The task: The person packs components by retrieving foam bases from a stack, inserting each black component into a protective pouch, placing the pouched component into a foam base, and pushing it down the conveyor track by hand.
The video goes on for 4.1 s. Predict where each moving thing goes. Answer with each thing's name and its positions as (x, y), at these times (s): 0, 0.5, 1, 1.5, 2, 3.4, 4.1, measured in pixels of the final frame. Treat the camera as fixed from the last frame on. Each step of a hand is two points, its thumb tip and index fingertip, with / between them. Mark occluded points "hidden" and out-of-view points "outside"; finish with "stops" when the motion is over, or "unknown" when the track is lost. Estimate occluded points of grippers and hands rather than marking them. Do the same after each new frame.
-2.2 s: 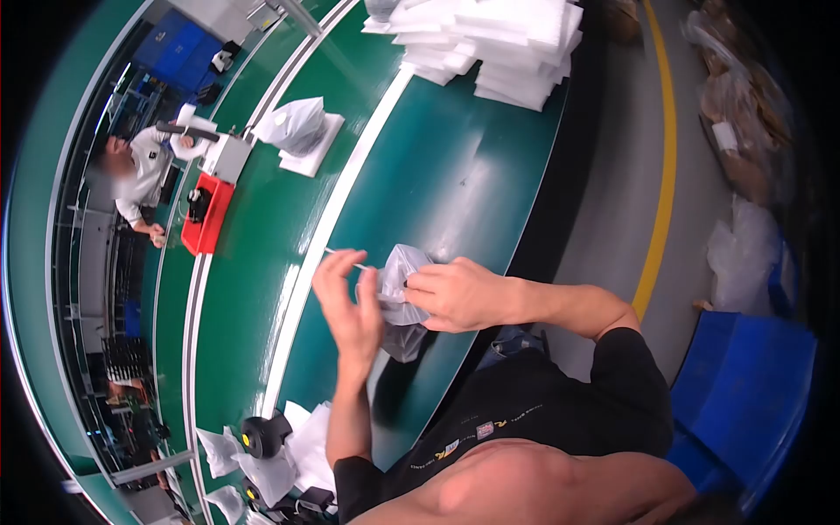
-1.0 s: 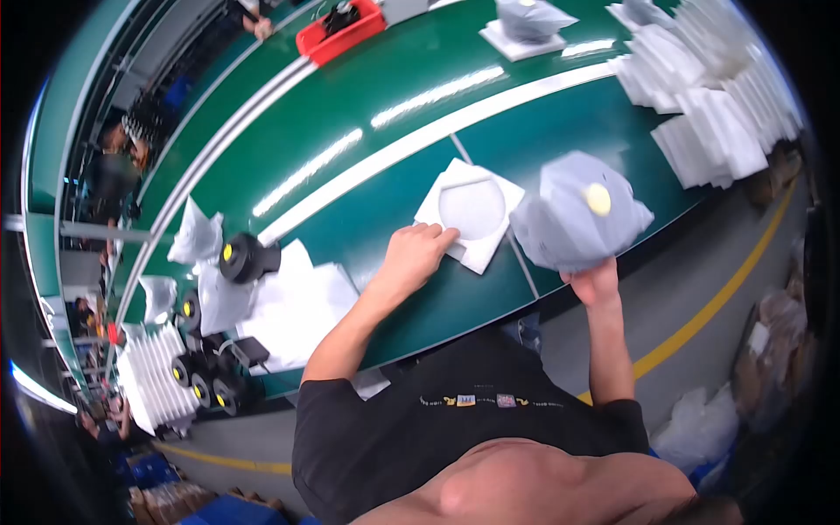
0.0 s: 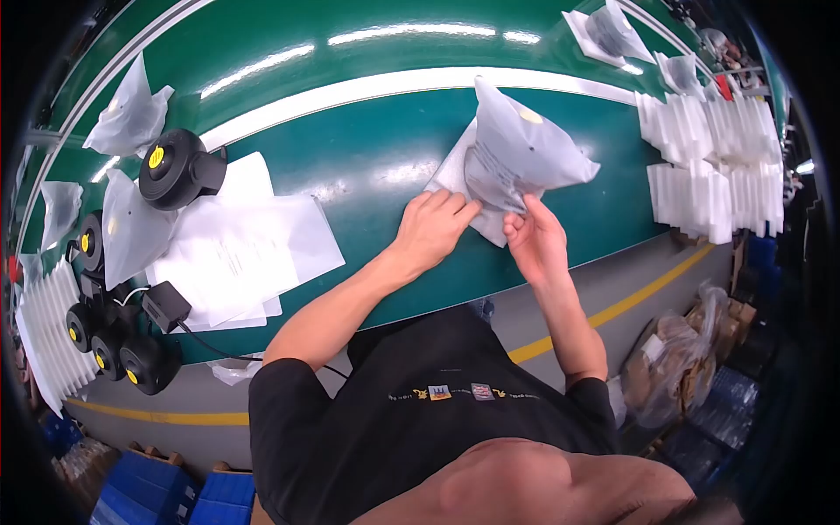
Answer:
component in white pouch: (522, 151) (518, 140) (439, 27) outside stops
white foam base: (478, 186) (486, 176) (410, 63) (444, 10) stops
black round component with yellow sticker: (177, 169) (177, 169) (177, 169) (177, 169) (177, 163) (612, 167) (612, 167)
translucent white pouch: (262, 249) (262, 249) (262, 249) (262, 249) (262, 249) (484, 195) (507, 253)
left hand: (470, 217)/(473, 208) (468, 214)/(468, 201) (469, 302)/(523, 278) (456, 342)/(522, 345) (339, 284)/(326, 252) (555, 208)/(547, 159) (563, 240)/(568, 223)
right hand: (531, 197)/(518, 192) (517, 185)/(534, 210) (438, 47)/(430, 79) (261, 132)/(275, 78) (190, 200)/(167, 124) (561, 262)/(593, 224) (595, 262)/(598, 252)

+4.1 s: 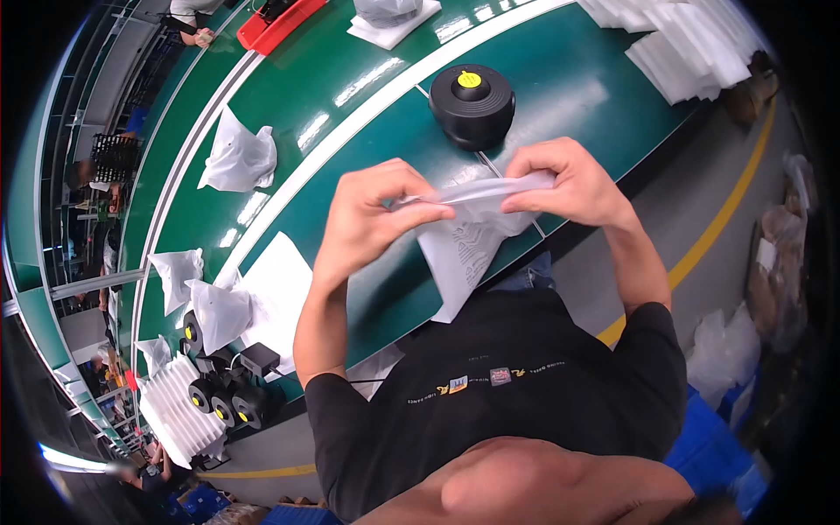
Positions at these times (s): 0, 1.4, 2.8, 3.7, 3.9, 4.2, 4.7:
black round component with yellow sticker: (471, 105) (471, 105) (469, 116) (434, 172) (429, 181) (407, 192) (421, 186)
translucent white pouch: (470, 236) (479, 82) (475, 102) (440, 170) (431, 179) (409, 188) (423, 187)
left hand: (443, 213)/(437, 196) (438, 88)/(435, 98) (406, 77)/(409, 77) (379, 140)/(376, 125) (420, 162)/(382, 131) (369, 145)/(381, 136) (428, 177)/(426, 158)
right hand: (510, 212)/(518, 198) (521, 109)/(523, 116) (507, 129)/(529, 148) (492, 154)/(474, 164) (471, 156)/(453, 174) (441, 163)/(439, 159) (448, 154)/(448, 147)

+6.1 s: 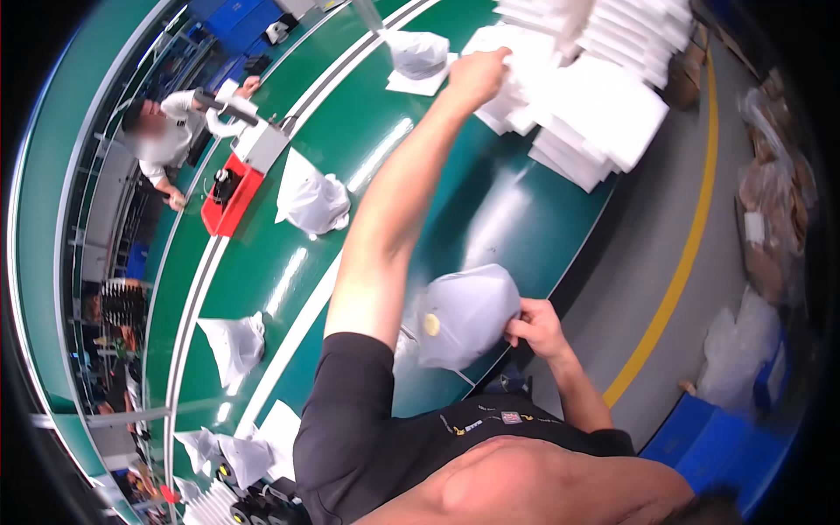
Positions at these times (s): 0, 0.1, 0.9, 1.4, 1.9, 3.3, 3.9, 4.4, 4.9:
black round component with yellow sticker: (466, 318) (480, 324) (399, 283) (402, 281) (328, 160) stops
translucent white pouch: (466, 316) (482, 321) (397, 280) (401, 280) (324, 161) stops
white foam base: (522, 63) (512, 59) (385, 318) (380, 309) (334, 176) stops
component in white pouch: (312, 197) (312, 197) (312, 197) (312, 197) (312, 197) (351, 343) (380, 362) (378, 346) (400, 340)
left hand: (504, 68)/(509, 55) (499, 68)/(497, 65) (402, 334)/(399, 330) (386, 340)/(381, 329) (377, 331)/(369, 320) (340, 320)/(343, 313) (390, 346)/(383, 349) (377, 326)/(379, 330) (390, 241)/(388, 234)
right hand: (505, 322)/(499, 321) (515, 325)/(510, 323) (434, 296)/(428, 297) (421, 292)/(427, 307) (316, 252)/(333, 250) (377, 356)/(375, 316) (391, 326)/(389, 320) (400, 368)/(388, 339) (426, 349)/(425, 327)

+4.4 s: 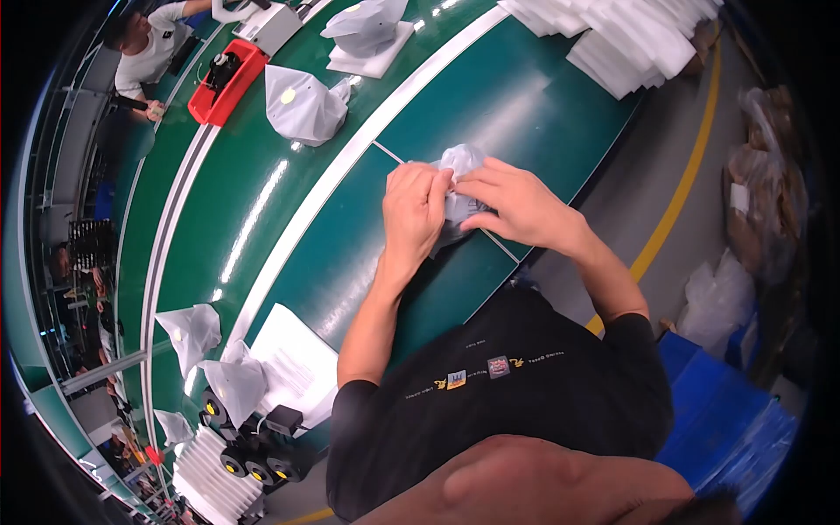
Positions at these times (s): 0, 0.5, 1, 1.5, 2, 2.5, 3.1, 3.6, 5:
component in white pouch: (459, 190) (469, 190) (542, 207) (536, 193) (449, 142) (441, 148) (408, 114) (330, 28) (330, 28)
white foam base: hidden (662, 37) (644, 16) (440, 180) (448, 198) (455, 200) (407, 156) (343, 52) (343, 52)
component in white pouch: (306, 106) (306, 106) (306, 106) (306, 106) (306, 106) (306, 106) (306, 106) (306, 106) (406, 233)
left hand: (446, 173)/(441, 182) (477, 76)/(477, 67) (625, 29)/(635, 29) (426, 228)/(434, 217) (434, 227)/(439, 213) (429, 233)/(433, 221) (418, 228)/(411, 218) (414, 225)/(406, 207) (396, 201)/(393, 190)
right hand: (469, 228)/(460, 189) (500, 206)/(499, 180) (585, 216)/(571, 203) (562, 179)/(537, 169) (460, 172)/(452, 176) (455, 188)/(479, 200) (405, 146)/(411, 162) (335, 80)/(348, 72) (419, 220)/(412, 203)

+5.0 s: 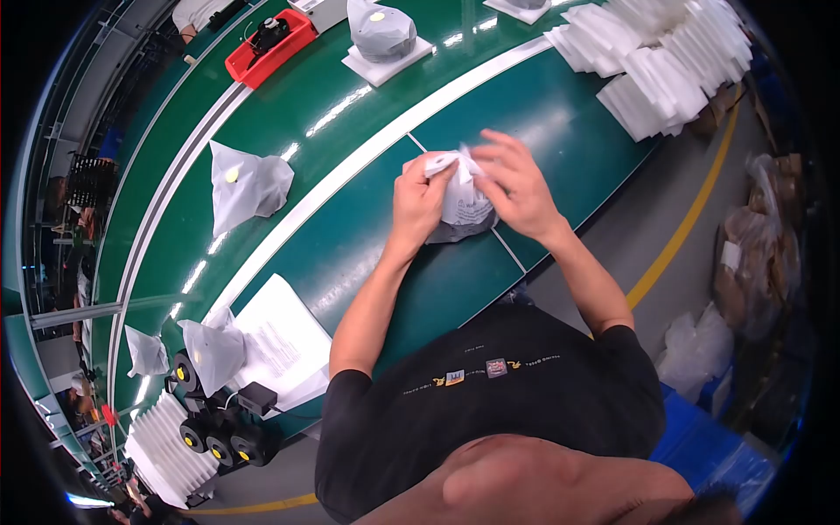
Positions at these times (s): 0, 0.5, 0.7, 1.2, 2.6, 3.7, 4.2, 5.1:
component in white pouch: (459, 197) (479, 191) (477, 191) (472, 187) (545, 180) (509, 113) (477, 11) (477, 11)
white foam base: hidden hidden hidden (688, 86) (475, 182) (479, 149) (473, 35) (473, 35)
component in white pouch: (247, 185) (247, 185) (247, 185) (247, 185) (247, 185) (247, 185) (247, 185) (374, 131)
left hand: (455, 167)/(452, 159) (489, 204)/(483, 186) (478, 183)/(474, 187) (483, 153)/(474, 141) (476, 208)/(489, 196) (484, 201)/(484, 187) (491, 214)/(493, 205) (445, 161)/(434, 141)
right hand: (477, 185)/(474, 168) (490, 166)/(485, 165) (486, 183)/(478, 166) (505, 200)/(513, 168) (568, 188)/(558, 190) (501, 131)/(500, 147) (421, 76)/(440, 87) (514, 123)/(488, 110)

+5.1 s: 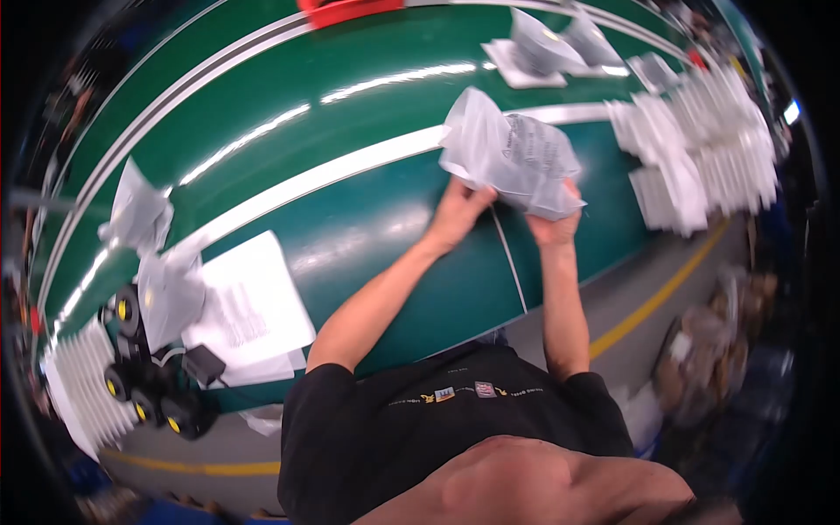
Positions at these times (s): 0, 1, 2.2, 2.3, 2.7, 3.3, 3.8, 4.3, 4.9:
component in white pouch: (512, 155) (581, 250) (647, 265) (650, 277) (638, 307) (583, 242) (534, 200) (524, 198) (446, 49)
white foam base: hidden hidden (715, 206) (715, 206) (694, 189) (524, 221) (506, 243) (494, 218) (418, 70)
left hand: (493, 187)/(482, 160) (528, 230)/(530, 220) (617, 186)/(634, 179) (649, 173)/(666, 172) (671, 179)/(674, 179) (497, 261)/(502, 252) (496, 268)/(505, 254) (498, 256)/(500, 247) (487, 262)/(489, 246)
right hand: (568, 178)/(546, 153) (571, 230)/(561, 224) (589, 274)/(594, 256) (600, 277)/(604, 258) (614, 305)/(605, 290) (595, 260)/(575, 241) (547, 226)/(538, 227) (539, 227)/(540, 243) (429, 77)/(435, 103)

